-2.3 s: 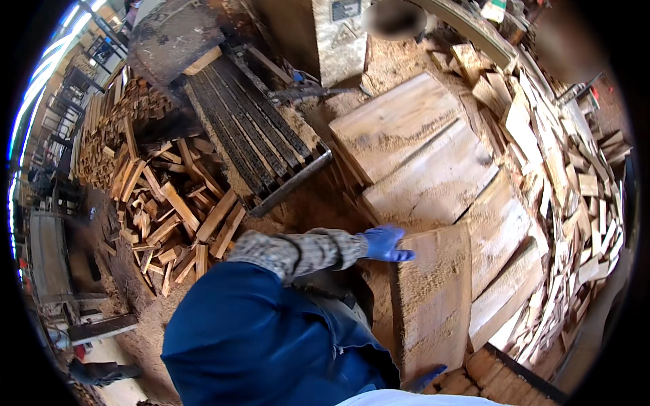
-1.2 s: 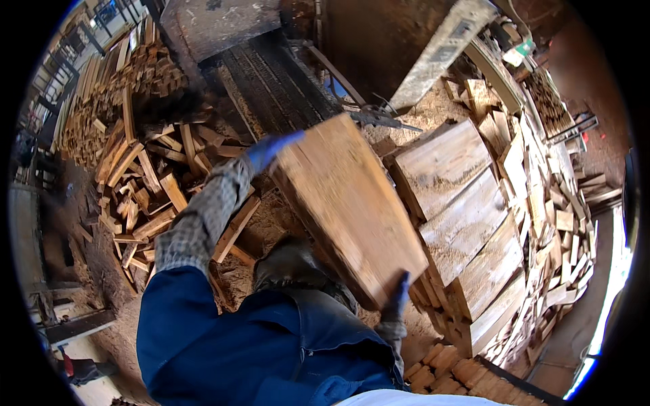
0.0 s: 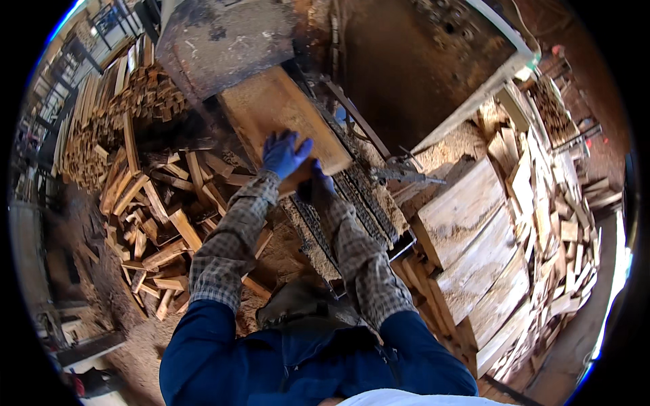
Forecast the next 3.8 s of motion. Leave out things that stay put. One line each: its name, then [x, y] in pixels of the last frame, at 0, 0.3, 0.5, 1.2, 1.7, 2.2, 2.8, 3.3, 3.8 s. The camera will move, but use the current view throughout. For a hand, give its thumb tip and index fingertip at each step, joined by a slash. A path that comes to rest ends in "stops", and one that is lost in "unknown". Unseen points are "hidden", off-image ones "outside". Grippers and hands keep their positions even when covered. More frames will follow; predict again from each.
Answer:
wide sawdust-covered wooden slab: [279, 122] [274, 121] [279, 115] [271, 104] [267, 101] [262, 102] [262, 90] [236, 79] [246, 83]
left hand: [310, 146]/[294, 131] [331, 155]/[318, 132] [328, 149]/[315, 126] [312, 135]/[300, 114] [308, 123]/[296, 103] [299, 119]/[286, 109] [281, 98]/[273, 83] [261, 88]/[251, 76] [421, 294]/[415, 285]
right hand: [316, 161]/[306, 169] [359, 218]/[350, 224] [424, 271]/[419, 272] [454, 262]/[465, 260] [458, 264]/[468, 262] [456, 266]/[460, 267] [452, 262]/[465, 262] [451, 251]/[465, 249] [491, 229]/[501, 227]

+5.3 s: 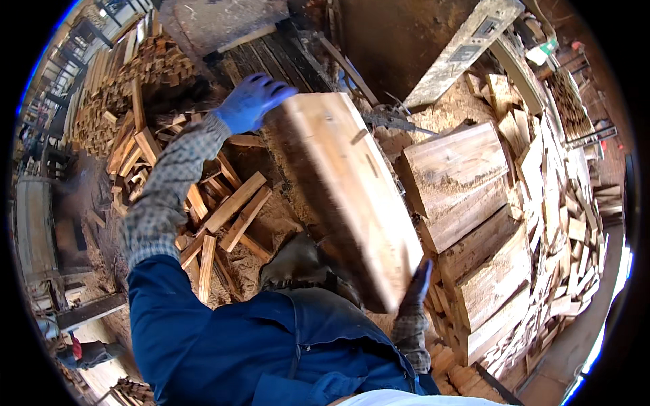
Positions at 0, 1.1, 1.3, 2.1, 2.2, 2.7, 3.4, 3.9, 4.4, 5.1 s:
wide pale wooden slab with knots: [345, 193] [277, 86] [276, 71] [278, 69] [270, 67] [266, 59] [266, 56] [252, 52] stops
thick wooden slab with bark edge: [457, 167] [457, 167] [457, 167] [457, 167] [457, 167] [457, 167] [455, 164] [472, 189] [439, 221] [331, 178]
left hand: [258, 116]/[290, 91] [258, 77]/[230, 70] [296, 117]/[276, 93] [295, 94]/[284, 77] [291, 92]/[280, 75] [288, 84]/[276, 66] [274, 74]/[265, 58] [422, 167]/[409, 148] [425, 212]/[413, 203] [275, 148]/[295, 149]
right hand: [429, 264]/[422, 258] [332, 111]/[327, 122] [327, 102]/[319, 111] [384, 266]/[379, 271] [368, 278]/[363, 286] [419, 237]/[413, 237] [433, 210]/[424, 206] [461, 245]/[451, 241] [388, 272]/[378, 266] [409, 246]/[394, 244]

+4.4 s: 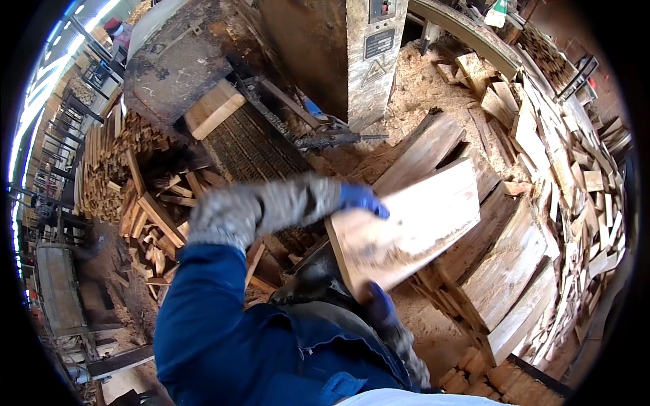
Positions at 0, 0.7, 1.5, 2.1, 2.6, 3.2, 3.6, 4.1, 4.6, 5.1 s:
thick wooden slab with bark edge: [404, 225] [283, 207] [241, 137] [230, 132] [234, 125] [232, 117] [225, 118] [231, 111] [227, 105] [227, 103]
left hand: [386, 219]/[380, 213] [238, 190]/[248, 187] [239, 139]/[221, 128] [290, 156]/[274, 137] [275, 145]/[260, 126] [263, 133]/[250, 116] [263, 129]/[249, 117] [264, 121]/[251, 113] [252, 114]/[241, 101] [247, 109]/[237, 97]
right hand: [370, 287]/[360, 283] [386, 258]/[375, 258] [296, 163]/[299, 179] [348, 220]/[342, 226] [379, 288]/[375, 295] [369, 276]/[366, 284] [358, 278]/[359, 283] [355, 287]/[353, 294] [355, 293]/[351, 297] [358, 309]/[353, 313]

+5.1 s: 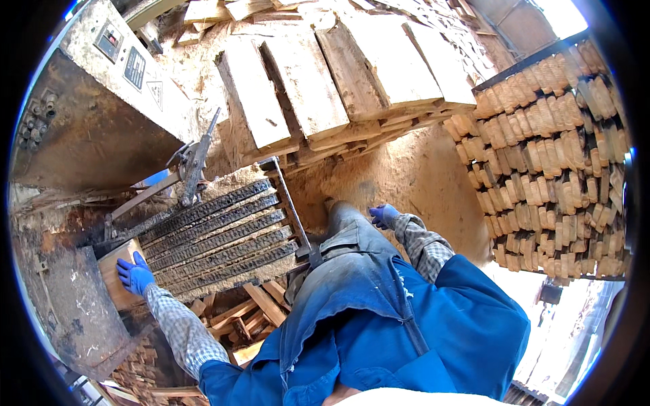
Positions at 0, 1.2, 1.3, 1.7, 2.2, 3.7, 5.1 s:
narrow thick wooden plank: [254, 96] [254, 96] [254, 96] [254, 96] [254, 96] [254, 96] [308, 86]
left hand: [134, 253]/[118, 260] [145, 240]/[142, 235] [178, 219]/[175, 210] [319, 165]/[318, 158] [372, 125]/[365, 127] [381, 120]/[371, 125] [273, 115]/[295, 111]
right hand: [369, 209]/[370, 216] [384, 184]/[381, 192] [382, 180]/[381, 188] [388, 163]/[384, 171] [422, 109]/[413, 118] [371, 21]/[375, 16] [346, 79]/[338, 83]

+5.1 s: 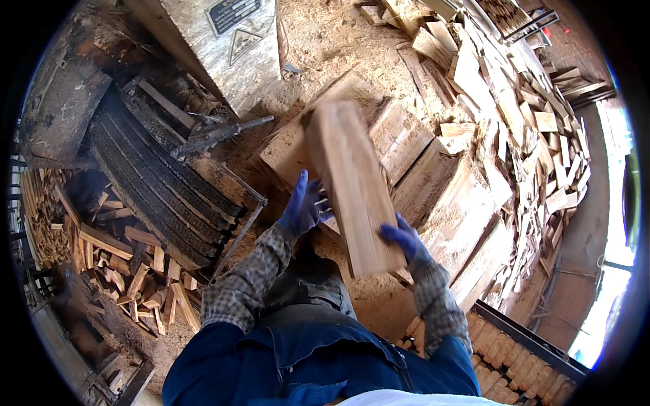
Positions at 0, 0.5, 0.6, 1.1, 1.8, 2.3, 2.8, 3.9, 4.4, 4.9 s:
narrow thick wooden plank: [355, 188] [344, 229] [321, 227] [150, 193] [111, 147] [116, 117] [105, 110] stops
medium-width wooden plank: [399, 140] [399, 140] [399, 140] [399, 140] [399, 140] [399, 140] [399, 140] [328, 203] [340, 203] [190, 162]
left hand: [304, 173]/[330, 184] [314, 208]/[311, 201] [288, 217]/[287, 203] [143, 202]/[139, 193] [156, 173]/[126, 160] [134, 127]/[115, 118] [245, 202]/[247, 178] [280, 249]/[273, 235] [269, 290]/[267, 263] [131, 173]/[120, 163]
right hand: [384, 224]/[383, 210] [388, 296]/[392, 256] [379, 296]/[381, 249] [198, 226]/[201, 198] [167, 195]/[171, 190] [258, 233]/[261, 228] [351, 251]/[355, 249] [367, 213]/[345, 205] [375, 202]/[367, 191] [177, 206]/[177, 177]

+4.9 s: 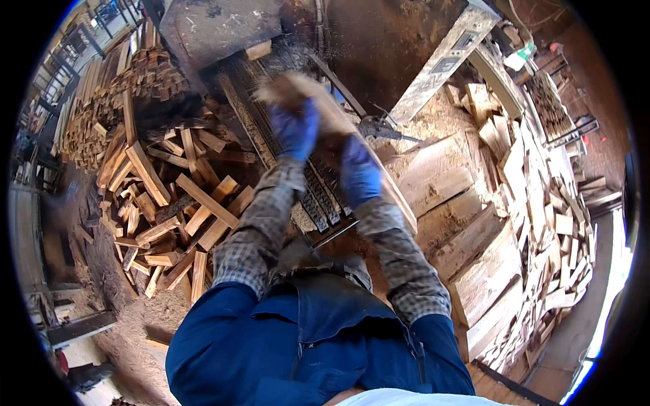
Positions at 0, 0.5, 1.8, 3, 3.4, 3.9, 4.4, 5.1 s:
medium-width wooden plank: [340, 142] [314, 162] [289, 70] [278, 58] [284, 69] [272, 63] [354, 91] [354, 91]
broad light wooden board: [487, 272] [487, 272] [487, 272] [487, 272] [487, 272] [487, 272] [486, 271] [464, 279]
left hand: [323, 112]/[301, 99] [300, 158]/[266, 146] [314, 102]/[304, 86] [307, 91]/[298, 76] [297, 86]/[290, 74] [296, 84]/[290, 79] [436, 273]/[433, 263] [416, 285]/[407, 278]
right hand: [347, 163]/[364, 142] [387, 225]/[378, 229] [383, 240]/[380, 241] [385, 302]/[382, 304] [379, 309]/[374, 312] [412, 330]/[407, 329] [484, 294]/[488, 301] [459, 304]/[452, 313]

